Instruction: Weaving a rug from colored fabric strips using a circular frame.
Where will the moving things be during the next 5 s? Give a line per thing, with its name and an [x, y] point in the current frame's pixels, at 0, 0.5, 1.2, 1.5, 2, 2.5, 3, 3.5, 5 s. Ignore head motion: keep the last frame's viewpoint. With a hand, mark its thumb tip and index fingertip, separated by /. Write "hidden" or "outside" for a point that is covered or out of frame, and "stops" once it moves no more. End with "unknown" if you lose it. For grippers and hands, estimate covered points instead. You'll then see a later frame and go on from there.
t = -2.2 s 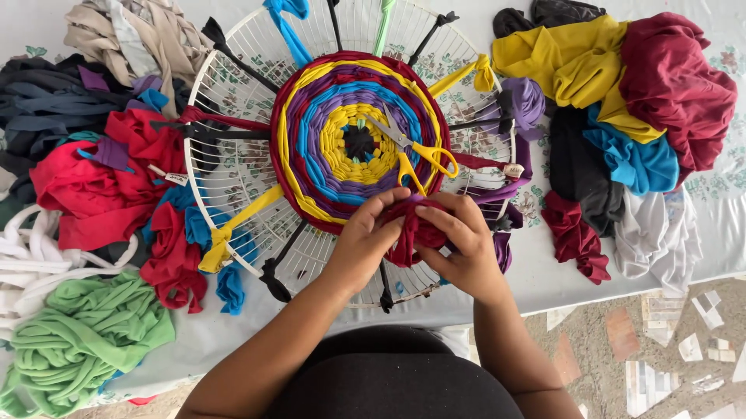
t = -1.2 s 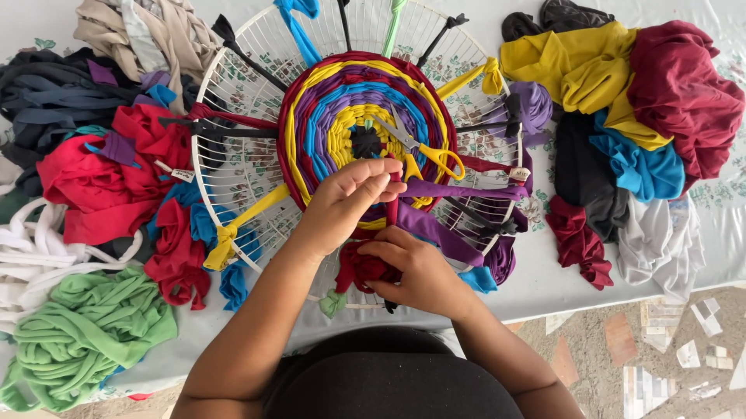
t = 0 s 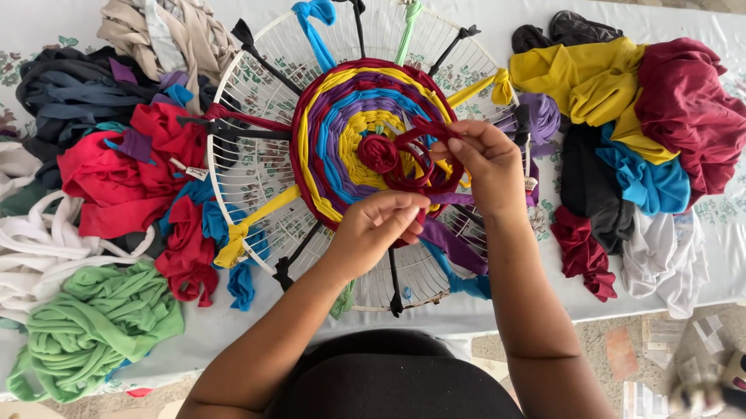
left hand: [410, 209]/[426, 202] [405, 192]/[417, 188] [367, 164]/[380, 158] [400, 197]/[416, 196] [421, 224]/[419, 211] [440, 237]/[435, 224] [422, 235]/[420, 226] [418, 231]/[418, 223] [431, 239]/[424, 229]
right hand: [455, 143]/[455, 122] [439, 197]/[440, 179] [538, 113]/[536, 107] [454, 177]/[452, 166] [434, 232]/[437, 197] [445, 230]/[451, 225] [429, 235]/[429, 223] [425, 236]/[429, 209] [433, 231]/[435, 220]

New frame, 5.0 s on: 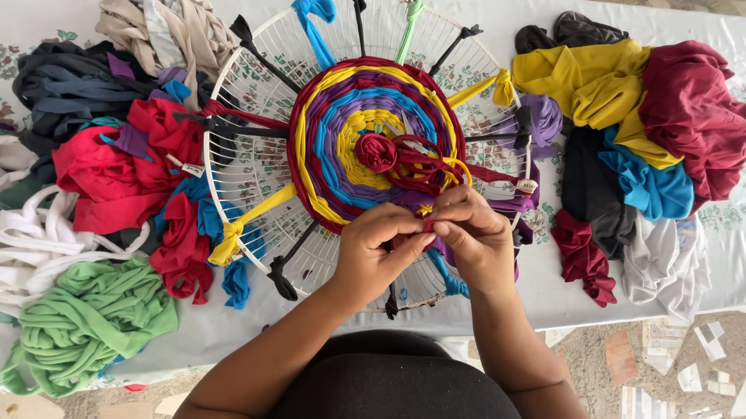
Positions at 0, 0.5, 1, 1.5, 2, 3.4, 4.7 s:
yellow-handled scissors: [432, 158] [432, 158] [432, 158] [432, 158] [432, 158] [432, 158] [427, 219]
left hand: [431, 238]/[423, 228] [425, 233]/[421, 225] [424, 237]/[419, 227] [420, 231]/[415, 218] [420, 231]/[415, 217] [411, 234]/[413, 228] [391, 213]/[395, 203]
right hand: [433, 230]/[435, 219] [431, 227]/[434, 218] [436, 237]/[440, 224] [427, 235]/[438, 227] [423, 234]/[433, 224] [478, 163]/[475, 157] [442, 251]/[438, 206]

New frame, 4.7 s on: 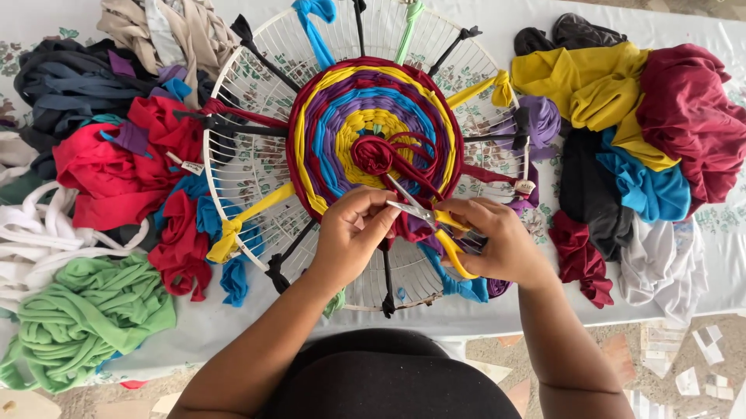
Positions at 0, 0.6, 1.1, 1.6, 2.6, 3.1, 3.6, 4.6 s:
yellow-handled scissors: [430, 219] [424, 215] [426, 218] [426, 217] [439, 153] stops
left hand: [394, 213]/[398, 203] [393, 210]/[400, 201] [388, 205]/[388, 201] [390, 205]/[391, 201] [405, 228]/[407, 216] [421, 249]/[427, 233] [415, 239]/[430, 225] [422, 239]/[425, 224]
right hand: [444, 251]/[441, 207] [441, 254]/[438, 201] [437, 248]/[445, 210] [443, 237]/[445, 211] [424, 266]/[421, 253] [427, 247]/[430, 231] [434, 230]/[451, 218] [451, 224]/[444, 218]

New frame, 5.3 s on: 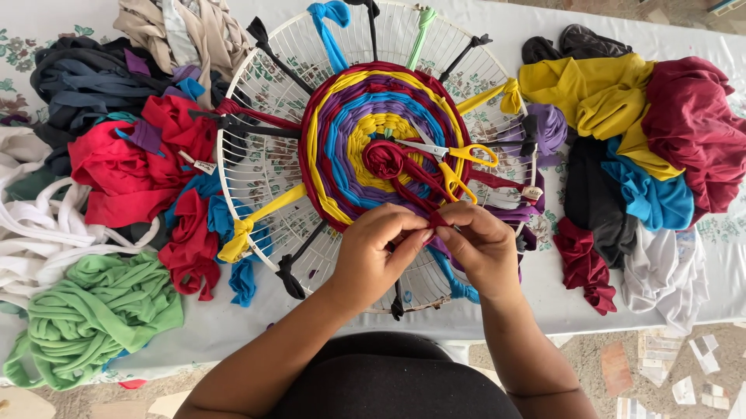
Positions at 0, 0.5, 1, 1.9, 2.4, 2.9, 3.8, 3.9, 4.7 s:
maroon fabric strip wound in a ball: [401, 173] [402, 174] [398, 175] [400, 175] [398, 175] [405, 175] [318, 132] [305, 145] [301, 160]
left hand: [429, 235]/[423, 225] [418, 242]/[416, 235] [419, 252]/[419, 241] [435, 260]/[439, 242] [453, 269]/[451, 253] [462, 281]/[463, 270] [238, 63]/[246, 57] [212, 40]/[223, 27] [447, 229]/[443, 210]
right hand: [440, 232]/[442, 225] [426, 248]/[435, 243] [439, 247]/[440, 240] [461, 238]/[455, 238] [458, 262]/[463, 259] [471, 276]/[472, 271] [529, 233]/[522, 226] [528, 222]/[520, 216] [469, 211]/[470, 205]

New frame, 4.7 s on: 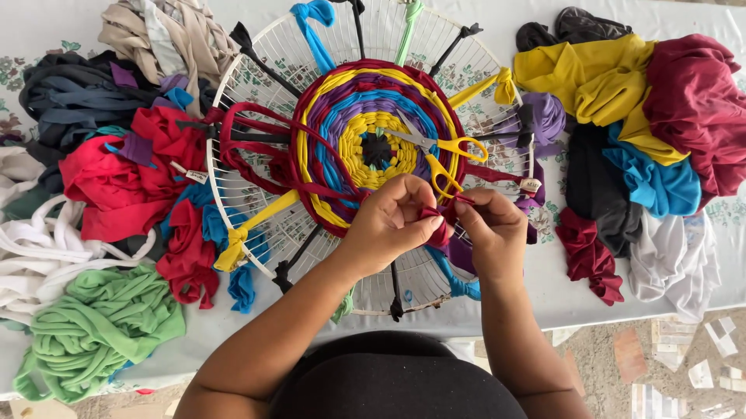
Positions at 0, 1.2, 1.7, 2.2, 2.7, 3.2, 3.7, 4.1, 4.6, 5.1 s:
maroon fabric strip wound in a ball: [286, 163] [286, 160] [286, 160] [288, 160] [288, 162] [344, 202] [344, 197] [394, 212] [376, 171] [406, 197]
left hand: [434, 225]/[429, 206] [426, 224]/[427, 209] [426, 226]/[419, 218] [414, 223]/[416, 214] [416, 230]/[420, 220] [312, 193]/[311, 188] [383, 219]/[384, 209] [396, 226]/[390, 206] [251, 139]/[248, 128] [415, 195]/[387, 203]
right hand: [460, 206]/[461, 200] [443, 214]/[440, 207] [436, 219]/[433, 214] [428, 229]/[433, 222] [433, 235]/[435, 220] [692, 168]/[682, 167] [403, 228]/[400, 203] [483, 190]/[476, 191] [554, 172]/[547, 168] [543, 172]/[530, 165]

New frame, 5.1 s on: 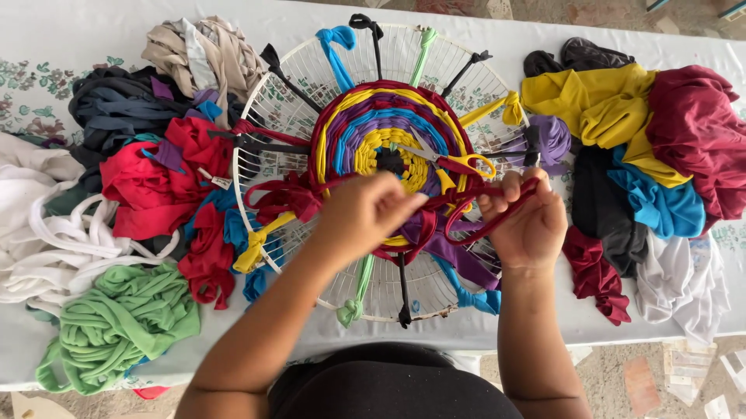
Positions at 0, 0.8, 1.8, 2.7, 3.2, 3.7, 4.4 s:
maroon fabric strip wound in a ball: [414, 204] [393, 183] [433, 209] [450, 195] [406, 171] [427, 192] [421, 182]
left hand: [423, 202]/[395, 209] [354, 172]/[347, 177] [389, 206]/[375, 200] [384, 198]/[383, 197] [206, 112]/[222, 110] [328, 205]/[326, 191] [326, 175]/[323, 166]
right hand: [546, 184]/[533, 177] [604, 146]/[581, 150] [511, 175]/[502, 169] [543, 173]/[531, 172] [540, 173]/[527, 173] [550, 174]/[532, 166] [540, 172]/[529, 168]

